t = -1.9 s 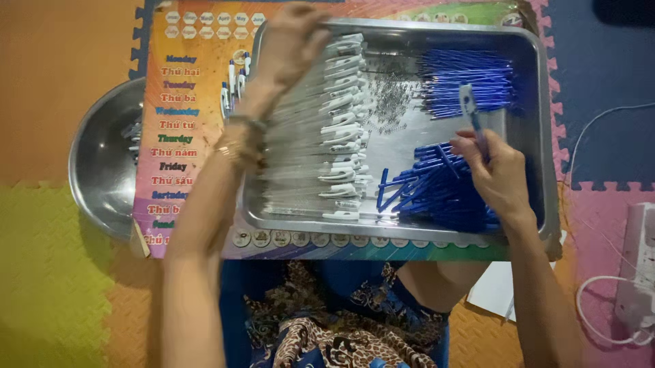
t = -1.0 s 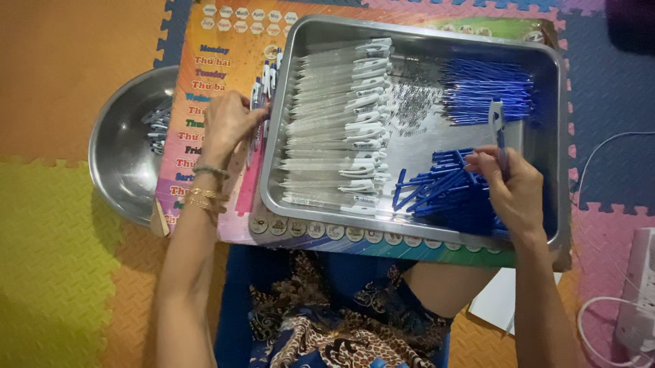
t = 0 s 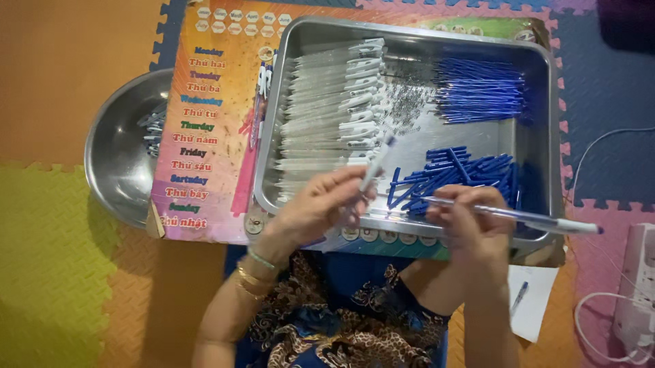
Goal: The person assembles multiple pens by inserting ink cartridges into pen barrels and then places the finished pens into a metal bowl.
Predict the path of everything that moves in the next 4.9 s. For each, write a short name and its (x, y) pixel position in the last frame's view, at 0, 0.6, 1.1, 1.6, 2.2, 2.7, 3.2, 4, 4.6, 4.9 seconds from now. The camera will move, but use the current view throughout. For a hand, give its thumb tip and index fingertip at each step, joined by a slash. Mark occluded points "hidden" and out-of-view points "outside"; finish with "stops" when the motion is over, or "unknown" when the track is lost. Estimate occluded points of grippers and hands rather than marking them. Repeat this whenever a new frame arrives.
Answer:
clear pen with white clip and blue button: (512, 215) (479, 233) (477, 236) (462, 276) (484, 218) (467, 209) (497, 199) (530, 192) (525, 178) (478, 179)
clear pen barrel with white clip: (366, 184) (376, 221) (382, 222) (389, 219) (398, 236) (400, 241) (397, 245) (390, 263) (380, 270) (379, 270)
blue pen plunger: hidden hidden hidden hidden hidden hidden (448, 220) (472, 214) (479, 204) hidden
left hand: (361, 184)/(378, 174) (381, 202)/(401, 200) (386, 208)/(405, 196) (387, 209)/(400, 193) (397, 232)/(415, 219) (401, 238)/(422, 222) (399, 240)/(420, 224) (410, 256)/(422, 248) (408, 249)/(420, 243) (406, 246)/(420, 240)
right hand: (451, 201)/(462, 205) (418, 215)/(427, 215) (409, 210)/(424, 215) (401, 221)/(412, 226) (450, 214)/(431, 196) (440, 211)/(430, 217) (474, 203)/(470, 207) (506, 192)/(499, 198) (503, 180)/(502, 184) (463, 186)/(465, 182)

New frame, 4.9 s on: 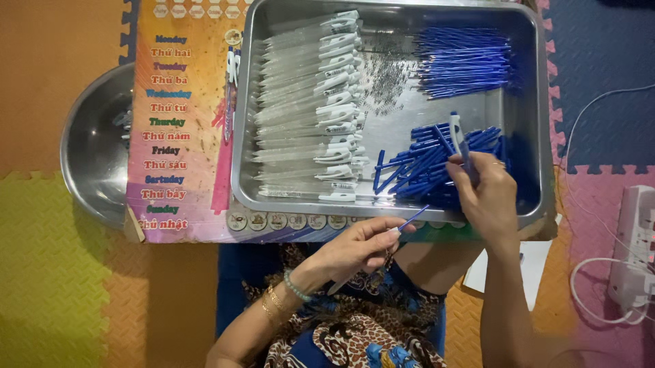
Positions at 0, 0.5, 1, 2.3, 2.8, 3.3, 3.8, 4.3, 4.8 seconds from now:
clear pen with white clip and blue button: (466, 156) (450, 190) (501, 165) (464, 131) (420, 190) (399, 80) (432, 108) (479, 152) (514, 208)
clear pen barrel with white clip: (365, 260) (364, 258) (363, 258) (362, 256) (355, 249) (321, 157) hidden hidden hidden
clear pen barrel with white clip: (228, 94) (228, 94) (228, 94) (228, 94) (228, 94) (228, 94) (228, 94) (228, 90) (265, 171)
thin blue ink refill: (412, 219) (412, 218) (430, 207) hidden hidden hidden hidden hidden hidden
left hand: (395, 231)/(409, 224) (395, 230)/(411, 219) (395, 236)/(409, 222) (390, 232)/(398, 240) (378, 239)/(392, 235) (348, 158)/(357, 150) (315, 110)/(317, 98) (235, 87)/(225, 99) (270, 173)/(272, 130)
right hand: (450, 165)/(452, 160) (420, 199)/(417, 201) (457, 170)/(458, 178) (446, 146)/(443, 146) (408, 212)/(413, 208) (390, 98)/(393, 93) (412, 121)/(427, 124) (459, 160)/(447, 171) (502, 208)/(464, 199)

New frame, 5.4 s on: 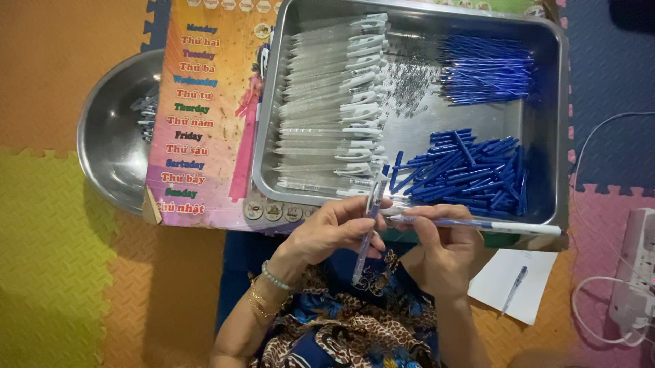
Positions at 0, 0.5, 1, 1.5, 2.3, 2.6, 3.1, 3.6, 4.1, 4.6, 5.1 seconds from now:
clear pen with white clip and blue button: (475, 224) (468, 226) (468, 228) (467, 239) (473, 232) (470, 234) (472, 242) (454, 178) (522, 151) (528, 159) (535, 163)
clear pen barrel with white clip: (369, 225) (376, 227) (377, 227) (378, 236) (378, 233) (378, 233) (377, 236) (375, 242) (379, 240) (380, 254) (382, 252)
blue pen plunger: hidden hidden hidden hidden hidden hidden hidden (411, 204) (457, 187) (464, 192) (472, 192)
left hand: (375, 223)/(390, 206) (384, 232)/(394, 203) (390, 232)/(397, 198) (389, 233)/(399, 203) (387, 229)/(400, 204) (389, 232)/(401, 202) (387, 234)/(400, 204) (385, 223)/(401, 210) (386, 227)/(405, 216) (396, 245)/(413, 234) (401, 240)/(420, 218)
right hand: (417, 216)/(426, 216) (402, 213)/(413, 213) (399, 209)/(412, 213) (406, 215)/(419, 220) (413, 209)/(423, 220) (407, 213)/(418, 218) (411, 219)/(418, 223) (416, 194)/(404, 200) (490, 159)/(479, 167) (498, 164)/(483, 174) (508, 166)/(500, 177)

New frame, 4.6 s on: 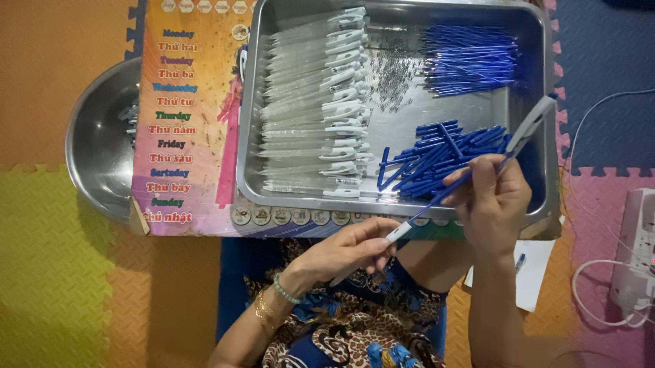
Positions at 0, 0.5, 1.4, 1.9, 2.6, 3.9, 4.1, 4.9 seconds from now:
clear pen with white clip and blue button: (514, 150) (522, 153) (456, 177) (516, 138) (548, 63) (453, 93) (423, 68) (456, 80)
clear pen barrel with white clip: (372, 254) (373, 252) (367, 250) (367, 249) (367, 250) (301, 100) (305, 87) hidden
thin blue ink refill: (420, 213) (418, 215) (415, 212) (444, 187) (487, 91) hidden hidden hidden
left hand: (386, 244)/(404, 232) (392, 239)/(411, 214) (385, 232)/(405, 213) (386, 234)/(409, 219) (384, 250)/(400, 224) (317, 108)/(326, 100) (323, 95)/(333, 83) (235, 77)/(238, 59)
right hand: (484, 157)/(470, 168) (495, 158)/(488, 169) (431, 195)/(430, 200) (488, 147)/(481, 167) (521, 71)/(541, 52) (429, 107)/(428, 125) (406, 86)/(408, 88) (456, 97)/(461, 97)

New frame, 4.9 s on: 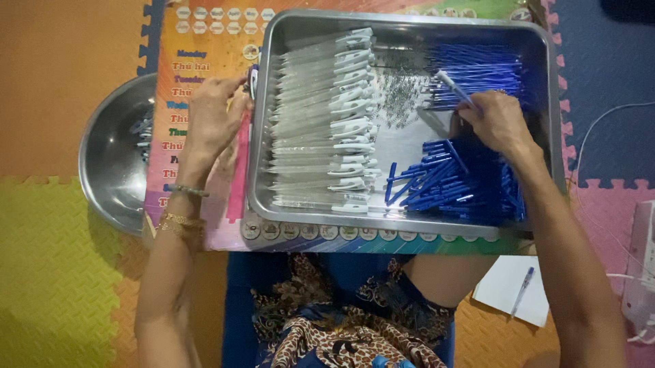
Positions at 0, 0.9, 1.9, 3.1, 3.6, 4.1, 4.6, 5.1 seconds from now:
clear pen with white clip and blue button: (461, 94) (421, 96) (522, 172) (452, 234) (452, 236) (453, 244) (488, 245) (439, 173)
clear pen barrel with white clip: (252, 92) (250, 99) (208, 161) (360, 233) (361, 232) (362, 234) (360, 238) (374, 238)
left hand: (244, 94)/(247, 77) (259, 108)/(254, 102) (214, 144)/(221, 134) (363, 213)/(379, 206) (368, 213)/(377, 200) (369, 209)/(378, 202) (367, 211)/(380, 201) (381, 219)/(399, 207)
right hand: (461, 111)/(465, 111) (423, 114)/(426, 109) (525, 168)/(482, 181) (386, 223)/(396, 222) (386, 222)/(397, 221) (381, 220)/(392, 222) (443, 215)/(424, 233) (409, 188)/(402, 201)

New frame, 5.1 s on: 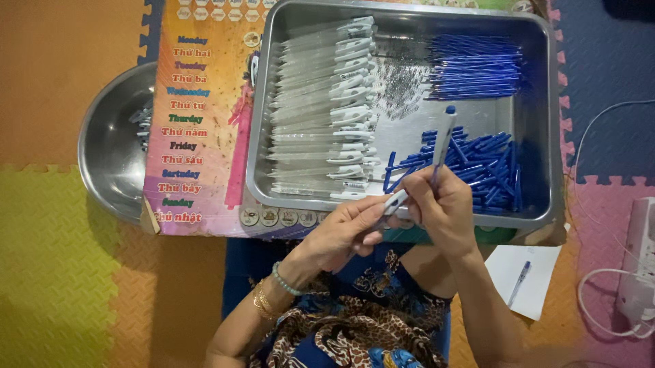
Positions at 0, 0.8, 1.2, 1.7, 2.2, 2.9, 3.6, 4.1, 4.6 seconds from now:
clear pen with white clip and blue button: (440, 158) (493, 142) (493, 155) (503, 156) (454, 187) (576, 96) (565, 54) (432, 76) (440, 65)
clear pen barrel with white clip: (375, 223) (367, 231) (375, 243) (369, 246) (373, 245) (364, 247) (345, 187) (381, 76) (360, 47)
blue pen plunger: hidden (426, 190) (437, 198) hidden hidden hidden hidden hidden hidden
thin blue ink refill: hidden hidden (414, 217) (415, 214) (417, 216) (489, 147) (485, 93) hidden hidden
left hand: (381, 206)/(399, 194) (377, 217)/(395, 200) (398, 226)/(415, 211) (392, 226)/(412, 218) (402, 226)/(421, 213) (393, 221)/(412, 208) (373, 188)/(388, 180) (409, 96)/(409, 102) (406, 85)/(392, 76)
right hand: (411, 173)/(404, 187) (459, 159)/(445, 176) (461, 166)/(446, 186) (485, 171)/(480, 178) (430, 206)/(423, 212) (530, 109)/(520, 126) (540, 64)/(534, 64) (427, 89)/(406, 89) (423, 81)/(417, 84)

